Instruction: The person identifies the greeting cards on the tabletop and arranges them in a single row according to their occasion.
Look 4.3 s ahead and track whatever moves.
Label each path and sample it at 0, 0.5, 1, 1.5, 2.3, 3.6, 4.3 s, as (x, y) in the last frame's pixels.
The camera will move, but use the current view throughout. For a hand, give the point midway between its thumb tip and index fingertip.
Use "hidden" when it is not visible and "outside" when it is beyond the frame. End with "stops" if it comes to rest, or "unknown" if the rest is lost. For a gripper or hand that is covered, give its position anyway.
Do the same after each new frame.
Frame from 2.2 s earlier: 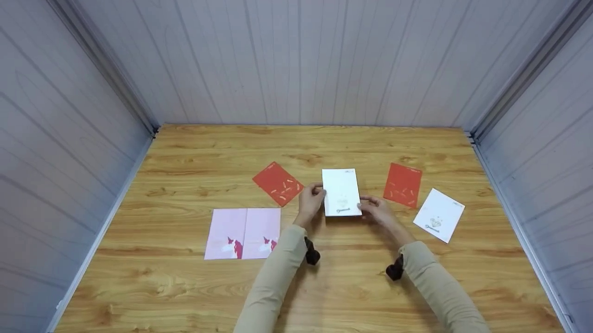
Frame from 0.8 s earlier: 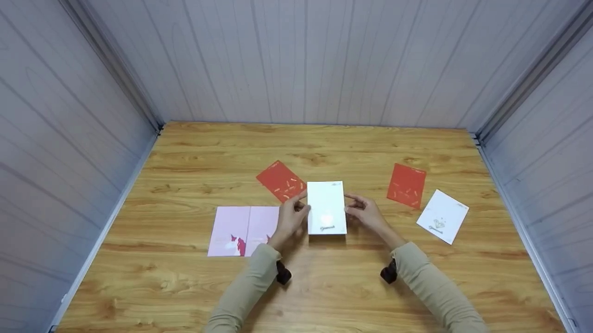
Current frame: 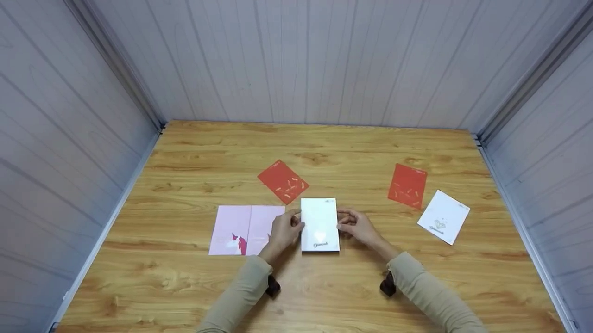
left hand: (300, 215) (296, 226) (296, 225) (295, 223) (296, 220) (332, 213) (350, 221)
right hand: (334, 217) (329, 221) (329, 222) (329, 223) (334, 219) (406, 207) (444, 220)

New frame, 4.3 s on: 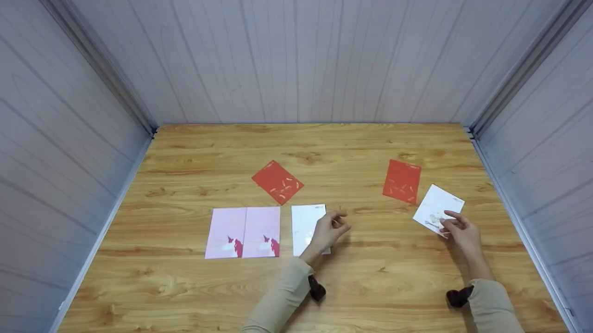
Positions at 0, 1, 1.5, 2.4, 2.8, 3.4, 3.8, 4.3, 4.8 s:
left hand: (345, 219) (377, 222) (395, 221) (409, 220) (415, 223) (424, 222) (424, 220) (423, 223) (421, 226)
right hand: (439, 214) (457, 223) (457, 224) (456, 224) (454, 224) (451, 224) (451, 223) (451, 224) (447, 226)

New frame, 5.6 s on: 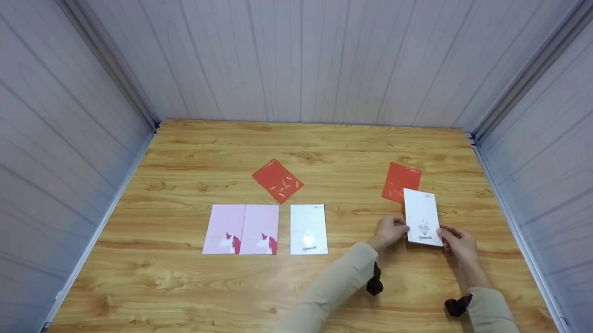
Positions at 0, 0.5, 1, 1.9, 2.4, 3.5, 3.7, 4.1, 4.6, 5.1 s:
white greeting card: (423, 217) (411, 214) (395, 212) (366, 212) (355, 217) (345, 227) stops
left hand: (406, 226) (391, 223) (375, 212) (346, 206) (336, 210) (325, 221) stops
right hand: (435, 225) (425, 216) (410, 205) (381, 203) (371, 208) (357, 216) stops

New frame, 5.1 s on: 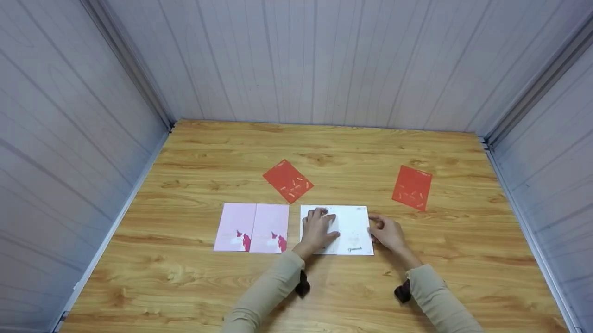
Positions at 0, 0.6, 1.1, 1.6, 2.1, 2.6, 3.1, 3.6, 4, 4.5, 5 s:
red greeting card: (288, 181) (288, 181) (288, 181) (288, 181) (288, 181) (288, 180) (299, 182) (301, 181) (302, 180) (302, 175) (313, 170)
left hand: (334, 223) (325, 214) (297, 198) (280, 191) (281, 191) (284, 190) (290, 191) (291, 191) (291, 190) (291, 188) (300, 181)
right hand: (366, 221) (368, 214) (365, 198) (351, 188) (337, 186) (321, 182) (318, 185) (317, 187) (316, 186) (318, 182) (328, 177)

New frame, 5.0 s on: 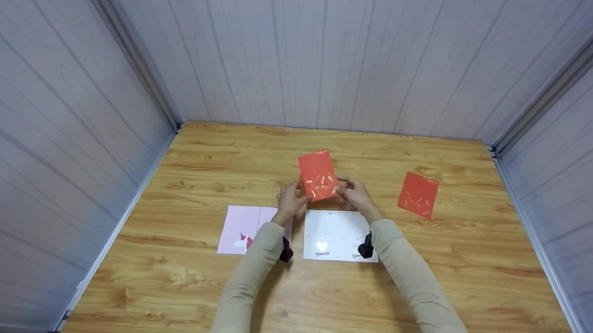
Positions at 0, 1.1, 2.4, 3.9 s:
red greeting card: (319, 175) (348, 189) (381, 209) (403, 234)
left hand: (305, 185) (328, 194) (361, 212) (384, 238)
right hand: (333, 182) (362, 195) (397, 212) (418, 235)

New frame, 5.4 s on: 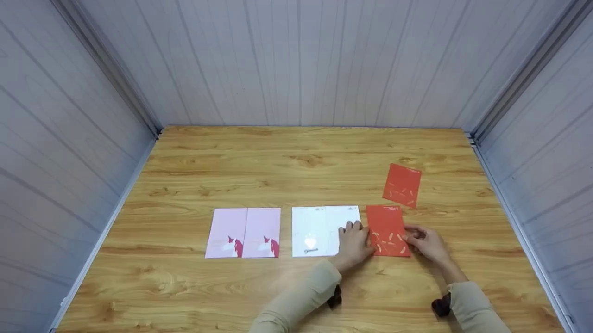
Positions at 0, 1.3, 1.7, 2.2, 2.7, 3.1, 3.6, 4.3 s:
left hand: (370, 239) (370, 204) (371, 195) (374, 193) (374, 197) (376, 195) (381, 195) (382, 193)
right hand: (402, 231) (426, 204) (423, 199) (419, 199) (418, 198) (420, 197) (416, 198) (415, 198)

